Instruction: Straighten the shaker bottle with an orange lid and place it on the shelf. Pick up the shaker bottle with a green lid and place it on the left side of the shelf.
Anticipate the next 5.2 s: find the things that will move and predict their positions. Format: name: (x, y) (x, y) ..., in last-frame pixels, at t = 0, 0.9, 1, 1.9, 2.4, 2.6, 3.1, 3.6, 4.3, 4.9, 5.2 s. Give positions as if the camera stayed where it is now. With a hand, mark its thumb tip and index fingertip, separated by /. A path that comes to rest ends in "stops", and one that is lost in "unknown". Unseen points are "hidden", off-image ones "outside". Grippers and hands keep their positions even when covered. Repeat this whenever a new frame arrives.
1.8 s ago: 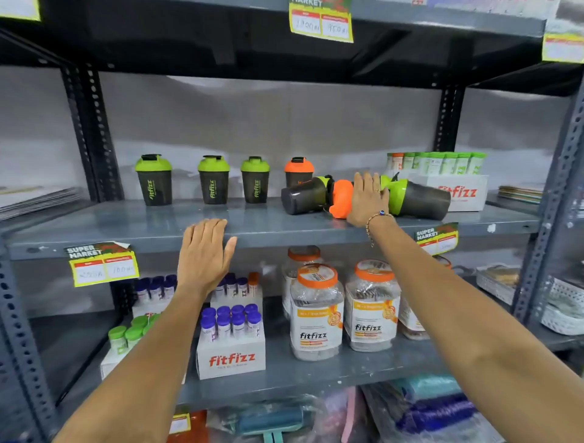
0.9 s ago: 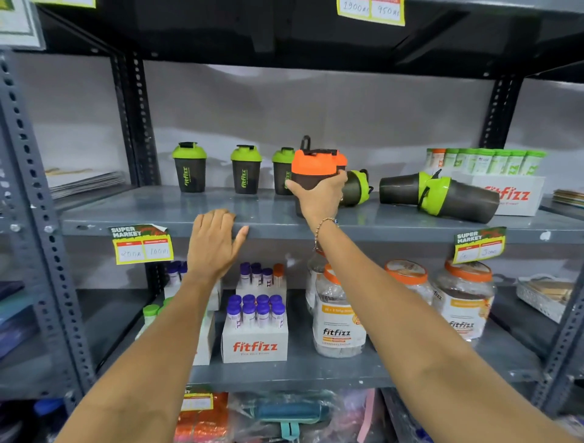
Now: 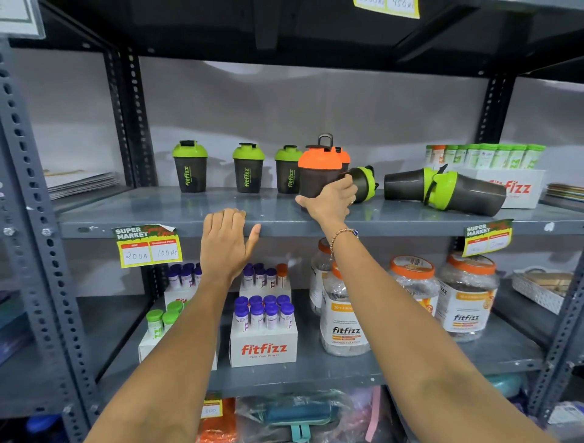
large green-lidded shaker, loop folded: (468, 195) (468, 195) (468, 195) (468, 195) (468, 195) (468, 192) (415, 173) (218, 169) (165, 173) (158, 173) (159, 170)
left hand: (254, 223)/(238, 219) (254, 224)/(238, 222) (255, 225)/(239, 223) (291, 232)/(281, 221) (399, 228)/(379, 231) (394, 227)/(376, 225) (345, 230)/(328, 223) (136, 216)/(125, 224) (110, 219)/(106, 220) stops
right hand: (299, 199)/(345, 180) (302, 203)/(343, 184) (299, 203)/(342, 185) (349, 199)/(354, 192) (471, 197)/(482, 170) (459, 212)/(478, 169) (391, 186)/(417, 165) (183, 168)/(239, 161) (148, 196)/(204, 174) (134, 195)/(185, 178) (135, 199)/(184, 179)

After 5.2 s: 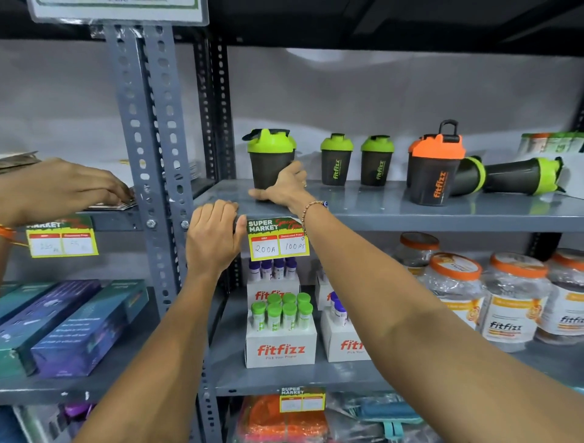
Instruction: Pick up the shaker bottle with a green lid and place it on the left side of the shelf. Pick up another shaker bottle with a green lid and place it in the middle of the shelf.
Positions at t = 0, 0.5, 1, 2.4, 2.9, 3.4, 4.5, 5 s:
large green-lidded shaker, loop raised: (466, 176) (466, 176) (466, 176) (466, 176) (481, 174) (497, 172) (327, 166) (327, 166)
left hand: (239, 209)/(228, 211) (239, 212)/(229, 212) (239, 213)/(228, 214) (361, 212)/(346, 221) (384, 216)/(362, 216) (388, 216)/(364, 215) (284, 218)/(273, 214) (284, 217)/(272, 213)
right hand: (250, 193)/(290, 172) (253, 195)/(288, 175) (249, 196)/(283, 175) (499, 181)/(487, 188) unknown

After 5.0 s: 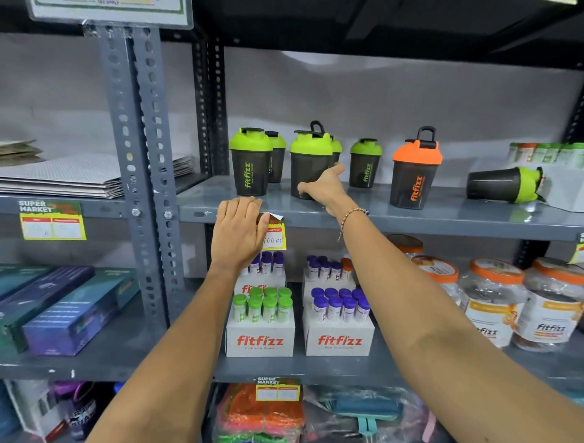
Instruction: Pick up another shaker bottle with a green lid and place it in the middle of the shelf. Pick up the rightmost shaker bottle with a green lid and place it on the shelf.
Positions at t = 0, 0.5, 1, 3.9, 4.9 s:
large green-lidded shaker, loop raised: (504, 185) (504, 185) (504, 185) (508, 182) (359, 170)
left hand: (263, 212)/(254, 207) (263, 211)/(255, 207) (263, 212)/(255, 206) (400, 216)/(381, 216) (329, 213)/(313, 218)
right hand: (298, 191)/(331, 173) (293, 190)/(330, 174) (299, 193)/(333, 174) (511, 178)/(518, 199) (348, 181)/(381, 175)

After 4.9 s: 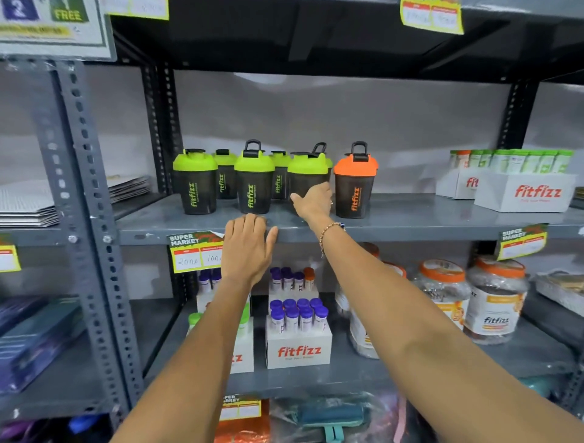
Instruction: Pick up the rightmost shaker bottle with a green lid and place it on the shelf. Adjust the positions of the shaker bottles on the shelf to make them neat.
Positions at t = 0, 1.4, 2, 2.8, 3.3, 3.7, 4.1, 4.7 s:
large shaker bottle with orange lid: (355, 186) (355, 186) (355, 186) (352, 186) (376, 185) stops
large green-lidded shaker, loop raised: (308, 183) (306, 183) (308, 183) (307, 182) (330, 183) stops
left hand: (270, 227)/(258, 233) (270, 227)/(259, 229) (270, 226)/(260, 230) (318, 203)/(292, 196) (339, 202)/(313, 197) (343, 202)/(320, 198) (343, 203)/(314, 196) (225, 178)/(204, 170)
right hand: (292, 195)/(324, 187) (290, 207)/(330, 186) (297, 208)/(324, 199) (346, 210)/(357, 193) (371, 205)/(376, 196) (375, 205)/(378, 195) (378, 204)/(385, 197) (265, 190)/(270, 187)

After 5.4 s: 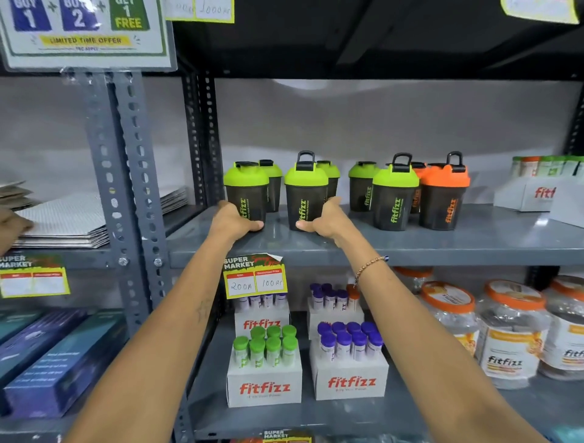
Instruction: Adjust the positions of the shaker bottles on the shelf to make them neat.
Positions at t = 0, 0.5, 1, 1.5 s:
large green-lidded shaker, loop folded: (246, 195) (272, 193) stops
large green-lidded shaker, loop raised: (306, 195) (334, 195) (329, 196) (328, 195)
left hand: (263, 225)/(234, 210) (287, 222)/(255, 209) stops
right hand: (298, 224)/(329, 206) (328, 223)/(344, 213) (326, 222)/(339, 214) (327, 223)/(343, 210)

